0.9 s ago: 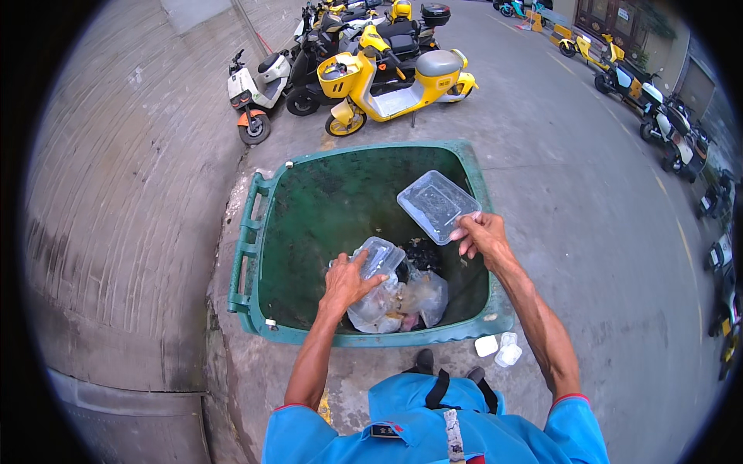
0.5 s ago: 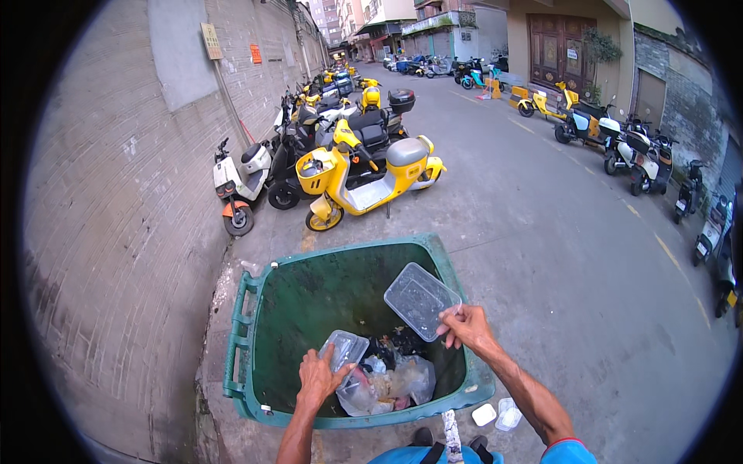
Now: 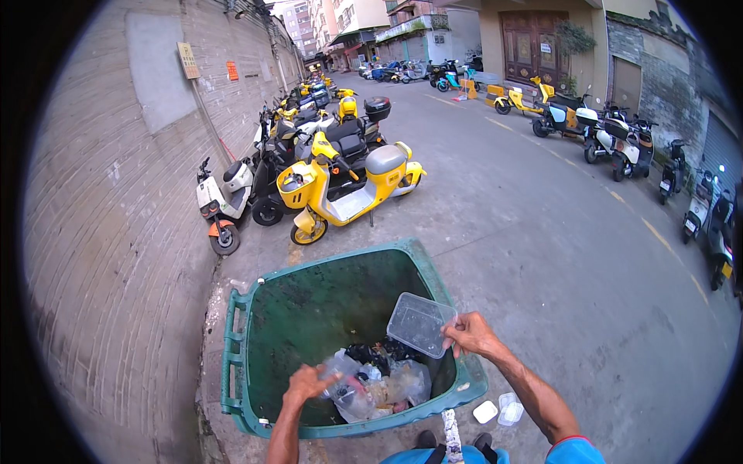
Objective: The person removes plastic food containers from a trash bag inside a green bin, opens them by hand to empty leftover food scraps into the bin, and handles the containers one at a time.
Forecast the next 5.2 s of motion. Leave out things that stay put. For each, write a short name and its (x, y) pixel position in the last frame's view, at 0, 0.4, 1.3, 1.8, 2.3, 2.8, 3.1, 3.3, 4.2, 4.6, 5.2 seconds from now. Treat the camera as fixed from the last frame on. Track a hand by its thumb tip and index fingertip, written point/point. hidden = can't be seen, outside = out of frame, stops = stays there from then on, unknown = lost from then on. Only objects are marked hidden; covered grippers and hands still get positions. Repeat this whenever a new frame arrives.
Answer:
clear rectangular plastic lid: (420, 325) (420, 329) (446, 337) (431, 338) (432, 344) (440, 354) (447, 358) (453, 358) (561, 419) (538, 437) (522, 421)
clear rectangular plastic container: (338, 374) (339, 374) (356, 407) (336, 388) (339, 382) (348, 410) (347, 414) (386, 415) (517, 395) (488, 401) (474, 399)
left hand: (337, 383)/(324, 376) (336, 382)/(319, 371) (350, 416)/(337, 405) (335, 396)/(322, 387) (341, 397)/(324, 380) (344, 412)/(330, 400) (338, 423)/(327, 412) (322, 393)/(314, 381) (501, 389)/(512, 400) (474, 395)/(485, 409) (461, 393)/(471, 403)
right hand: (444, 332)/(446, 339) (445, 337)/(445, 342) (465, 339)/(470, 344) (461, 334)/(468, 342) (464, 338)/(469, 345) (470, 345)/(473, 353) (467, 351)/(471, 360) (468, 356)/(472, 363) (568, 433)/(562, 437) (547, 447)/(543, 451) (522, 427)/(518, 431)

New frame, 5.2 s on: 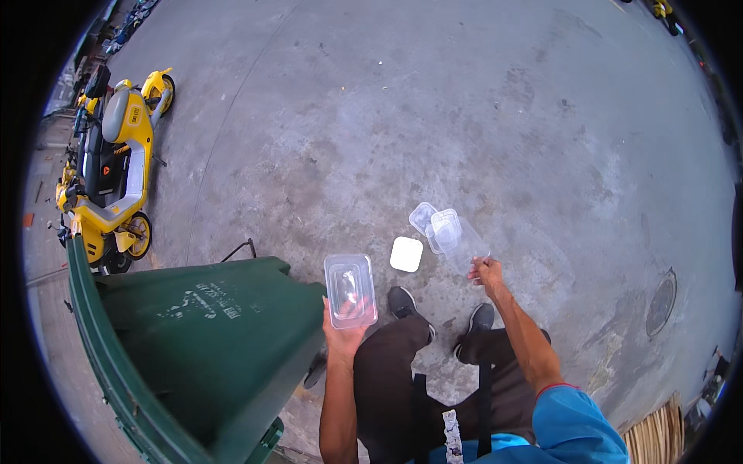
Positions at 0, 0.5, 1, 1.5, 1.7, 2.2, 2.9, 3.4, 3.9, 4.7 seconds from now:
clear rectangular plastic lid: (466, 247) (442, 237) (443, 232) (443, 232) (443, 232) (443, 232) (443, 232) (443, 232) (441, 234) (428, 240)
clear rectangular plastic container: (351, 290) (373, 266) (392, 269) (373, 270) (377, 268) (385, 264) (393, 262) (392, 254) stops
small clear square container: (446, 229) (446, 229) (446, 229) (446, 229) (446, 229) (446, 229) (446, 229) (446, 229) (441, 229) (428, 234)
left hand: (320, 302)/(353, 295) (352, 271)/(375, 270) (375, 270)/(394, 270) (355, 277)/(374, 274) (359, 276)/(377, 274) (371, 267)/(389, 261) (379, 264)/(393, 253) (368, 268)/(377, 270) (374, 261)/(375, 259) (417, 273)/(418, 271)
right hand: (472, 257)/(471, 264) (452, 253)/(458, 262) (421, 237)/(422, 239) (420, 243)/(419, 241) (419, 242)/(419, 240) (411, 239)/(409, 239) (404, 240)/(401, 239) (410, 228)/(411, 223) (448, 230)/(459, 212) (435, 236)/(444, 215)

